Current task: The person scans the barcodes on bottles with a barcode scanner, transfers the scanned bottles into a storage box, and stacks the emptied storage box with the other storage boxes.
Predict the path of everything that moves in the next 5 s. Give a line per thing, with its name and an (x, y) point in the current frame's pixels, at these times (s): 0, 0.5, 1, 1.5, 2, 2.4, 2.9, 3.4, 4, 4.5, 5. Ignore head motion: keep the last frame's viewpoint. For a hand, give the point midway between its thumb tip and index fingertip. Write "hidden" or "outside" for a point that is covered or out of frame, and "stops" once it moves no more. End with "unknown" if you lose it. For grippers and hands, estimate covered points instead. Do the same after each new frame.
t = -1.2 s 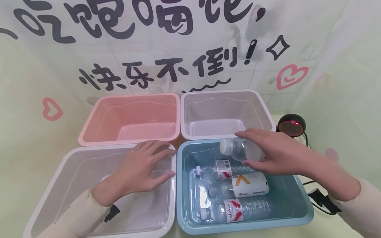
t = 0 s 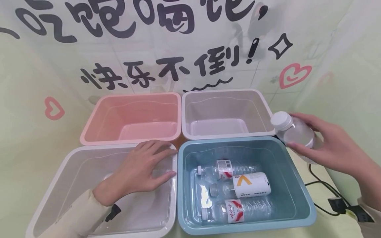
clear bottle with white label and orange V: (298, 137) (307, 138) (306, 140) stops
right hand: (284, 132) (296, 129) (300, 130) (300, 129) (300, 131) (299, 132) (299, 133) (296, 131) (296, 132) (300, 132) (301, 130)

